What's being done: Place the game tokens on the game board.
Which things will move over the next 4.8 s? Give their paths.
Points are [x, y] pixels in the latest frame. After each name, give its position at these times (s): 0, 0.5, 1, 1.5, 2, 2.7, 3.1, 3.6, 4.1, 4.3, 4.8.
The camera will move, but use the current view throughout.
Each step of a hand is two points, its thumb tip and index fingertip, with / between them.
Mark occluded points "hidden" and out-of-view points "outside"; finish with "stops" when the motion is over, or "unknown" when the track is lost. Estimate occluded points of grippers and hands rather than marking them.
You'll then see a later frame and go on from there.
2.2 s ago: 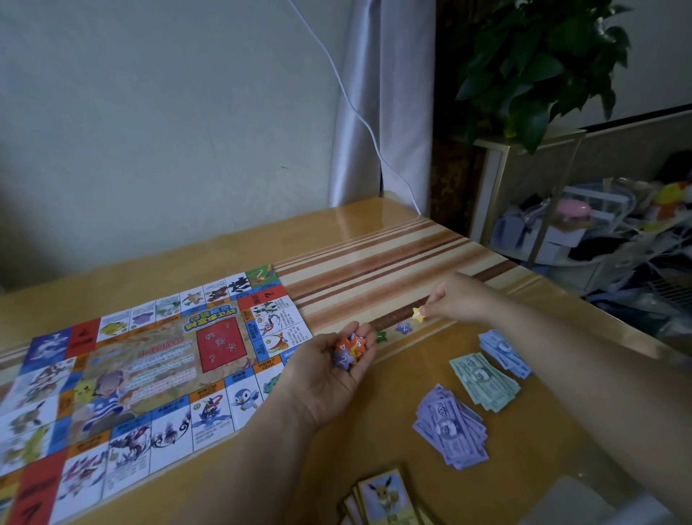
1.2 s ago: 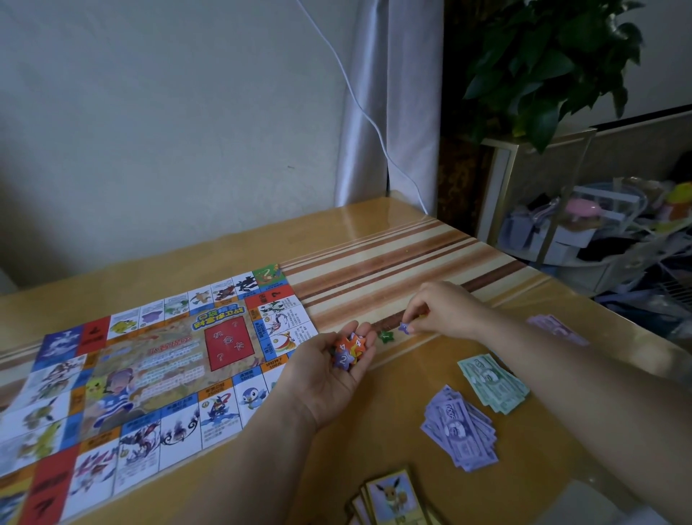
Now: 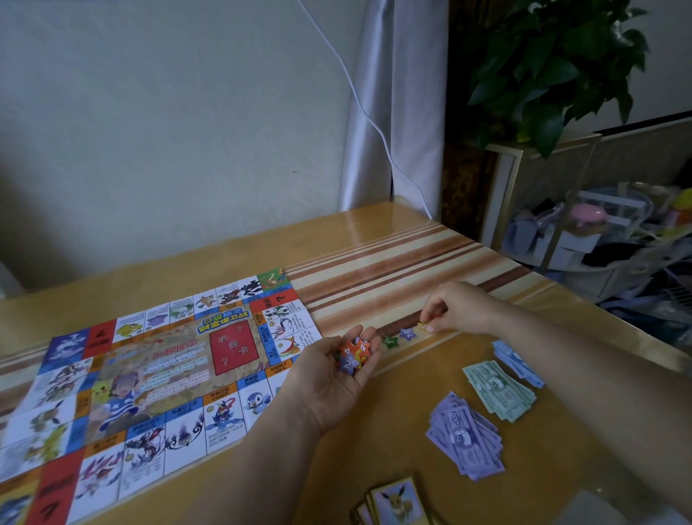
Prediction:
handful of colored star tokens: [354, 355] [366, 357] [373, 363] [355, 359] [365, 364] [379, 362] [374, 360] [367, 356] [371, 357] [378, 362] [385, 361]
purple star token: hidden [359, 364] [368, 348] [405, 331] hidden hidden [409, 334] stops
red star token: hidden hidden hidden hidden hidden [373, 345] [390, 311] [441, 317] hidden hidden hidden
yellow star token: hidden hidden hidden hidden hidden hidden hidden hidden [377, 347] [380, 347] [389, 322]
left hand: [348, 337]/[372, 328] [356, 336]/[387, 336] [368, 340]/[398, 339] [357, 345]/[374, 335] [359, 341]/[387, 338] [367, 336]/[400, 339] [371, 338]/[395, 338] [371, 339]/[388, 334] [377, 347]/[395, 336] [386, 352]/[400, 343] [389, 346]/[404, 339]
right hand: [423, 329]/[417, 321] [381, 322]/[376, 316] [360, 357]/[358, 350] [403, 322]/[401, 320] [362, 351]/[357, 336] [359, 333]/[364, 347] [384, 305]/[378, 317] [438, 307]/[436, 310] [393, 314]/[384, 308] [377, 347]/[366, 334] [387, 322]/[386, 320]

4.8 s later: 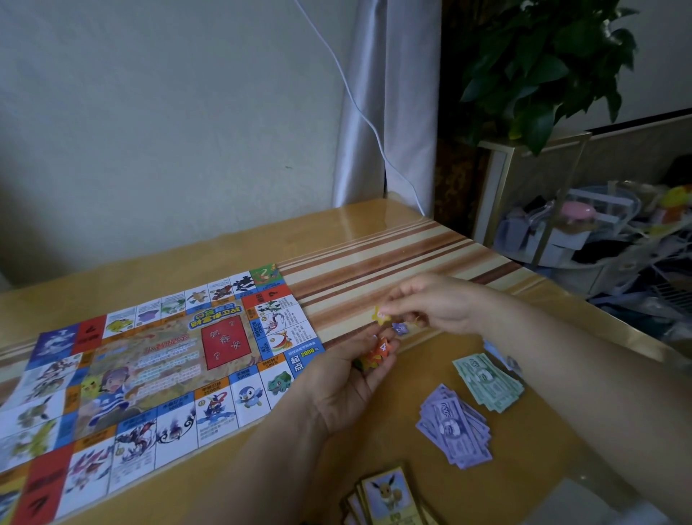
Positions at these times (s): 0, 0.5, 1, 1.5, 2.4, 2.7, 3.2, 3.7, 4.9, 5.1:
handful of colored star tokens: [376, 354] [363, 354] [365, 358] [370, 355] [362, 352] [366, 350] [365, 350] [369, 354] [360, 359] [364, 360]
yellow star token: [381, 316] [420, 319] hidden hidden hidden hidden hidden hidden hidden hidden
red star tokens: hidden hidden [374, 348] [384, 325] [404, 305] [440, 301] [437, 308] hidden hidden hidden
left hand: [380, 339]/[395, 332] [370, 347]/[383, 331] [370, 344]/[390, 336] [372, 347]/[386, 329] [371, 330]/[380, 328] [373, 347]/[381, 329] [369, 341]/[385, 328] [380, 348]/[389, 331] [366, 350]/[388, 332] [370, 353]/[390, 337]
right hand: [378, 316]/[377, 313] [413, 320]/[417, 319] [374, 354]/[370, 342] [378, 333]/[381, 334] [400, 312]/[399, 308] [437, 304]/[440, 291] [435, 290]/[438, 284] [376, 341]/[367, 331] [368, 350]/[366, 335] [372, 347]/[370, 339]

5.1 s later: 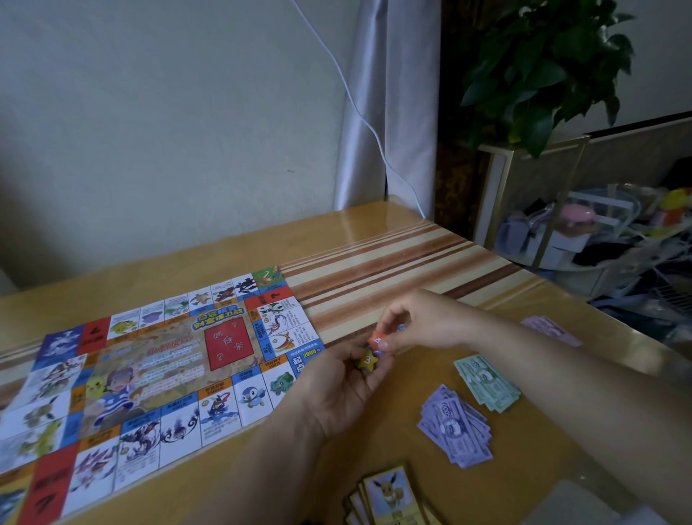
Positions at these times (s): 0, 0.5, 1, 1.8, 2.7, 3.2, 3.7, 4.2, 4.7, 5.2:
red star token: [378, 342] [439, 304] [432, 311] hidden hidden hidden hidden hidden hidden hidden
yellow star token: hidden [365, 358] [375, 345] [388, 345] hidden hidden hidden hidden hidden hidden
left hand: [371, 353]/[391, 337] [367, 351]/[385, 333] [375, 348]/[381, 331] [376, 333]/[394, 334] [362, 340]/[395, 330] [370, 341]/[401, 333] [368, 345]/[393, 335] [373, 346]/[379, 346] [369, 337]/[372, 346] [372, 344]/[372, 344]
right hand: [373, 348]/[371, 339] [439, 307]/[438, 312] [433, 304]/[456, 323] [385, 344]/[383, 339] [374, 356]/[366, 339] [370, 368]/[365, 350] [375, 347]/[374, 334] [366, 334]/[371, 339] [363, 331]/[367, 331] [367, 330]/[370, 328]

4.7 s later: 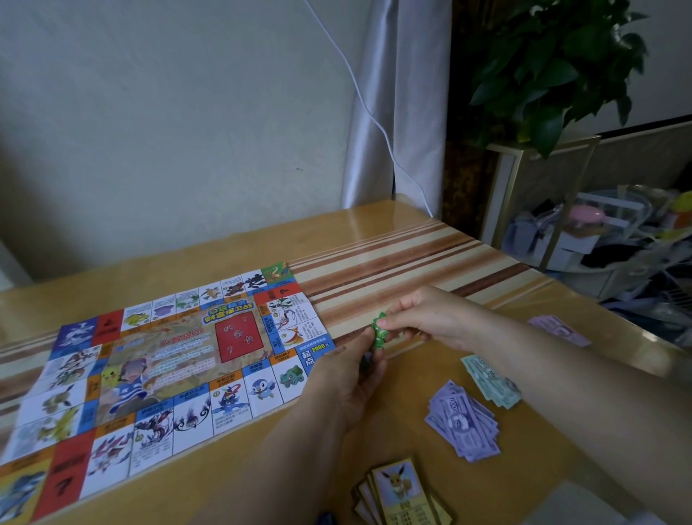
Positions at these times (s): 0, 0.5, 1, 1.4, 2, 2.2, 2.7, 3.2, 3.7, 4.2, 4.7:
handful of colored star tokens: [365, 360] [364, 361] [338, 349] [327, 348] [351, 350] [357, 347] [354, 343] [346, 352] [366, 353] [365, 348] [356, 338]
green star tokens: [381, 330] [379, 327] [388, 309] [384, 339] [386, 338] [387, 337] [389, 336] [389, 336] hidden hidden hidden
purple star token: hidden hidden [343, 341] [333, 339] [362, 338] [368, 335] [386, 298] [408, 327] hidden hidden hidden
green star token: hidden hidden hidden hidden hidden hidden hidden hidden [372, 346] [378, 322] [390, 324]
left hand: [378, 332]/[381, 341] [381, 338]/[381, 339] [346, 328]/[353, 327] [334, 325]/[343, 323] [347, 332]/[374, 328] [360, 330]/[382, 326] [360, 328]/[380, 318] [351, 343]/[364, 324] [366, 327]/[394, 328] [368, 350]/[387, 331] [364, 342]/[370, 338]
right hand: [372, 326]/[376, 326] [376, 325]/[378, 323] [385, 309]/[388, 301] [379, 333]/[376, 328] [363, 339]/[357, 327] [370, 331]/[365, 328] [382, 295]/[383, 296] [405, 298]/[404, 301] [371, 349]/[364, 334] [375, 324]/[378, 323] [392, 322]/[390, 328]

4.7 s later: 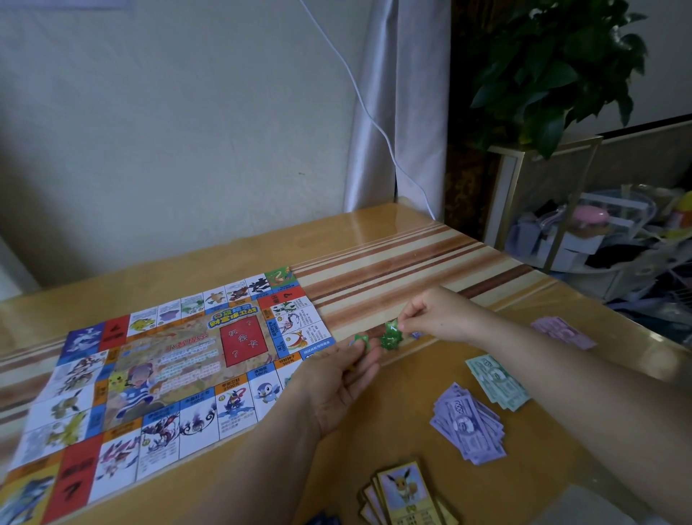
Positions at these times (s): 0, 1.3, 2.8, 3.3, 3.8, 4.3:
handful of colored star tokens: [360, 341] [359, 345] [375, 358] [376, 352] [381, 363] [359, 357]
green star token: [394, 327] [391, 343] hidden hidden hidden hidden
yellow star token: hidden hidden [393, 335] [435, 326] hidden hidden
green star token: hidden hidden [376, 358] [383, 353] [392, 349] [391, 343]
left hand: [368, 346]/[374, 341] [363, 352]/[375, 342] [383, 342]/[401, 334] [381, 353]/[398, 334] [390, 344]/[402, 341] [357, 362]/[373, 342]
right hand: [396, 325]/[394, 331] [381, 324]/[382, 323] [389, 330]/[388, 327] [437, 317]/[436, 314] [387, 347]/[382, 341] [384, 326]/[383, 324]

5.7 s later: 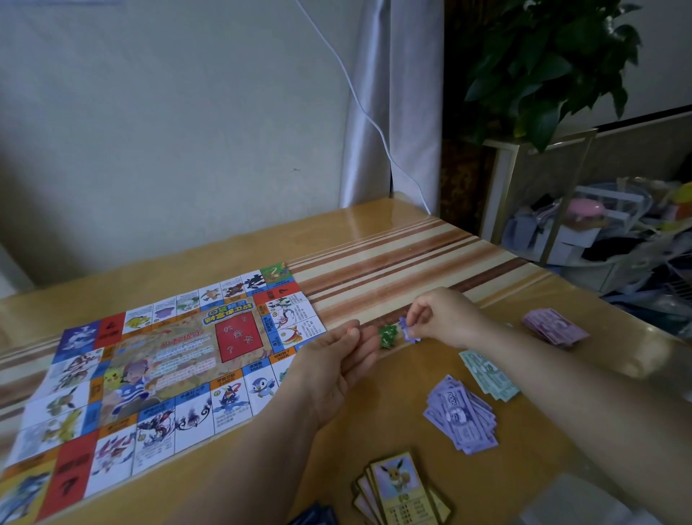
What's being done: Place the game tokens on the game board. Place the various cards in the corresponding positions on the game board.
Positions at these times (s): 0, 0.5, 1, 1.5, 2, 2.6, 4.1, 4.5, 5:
red star token: hidden [389, 322] [453, 306] [442, 305] hidden hidden hidden hidden hidden
left hand: [359, 333]/[367, 323] [402, 325]/[383, 322] [400, 361]/[419, 356] [394, 363]/[409, 359] [274, 441]/[291, 410] outside outside outside outside/[16, 407]
right hand: [403, 332]/[405, 327] [388, 322]/[388, 323] [453, 303]/[452, 306] [448, 294]/[447, 304] [289, 423]/[287, 412] outside outside outside outside

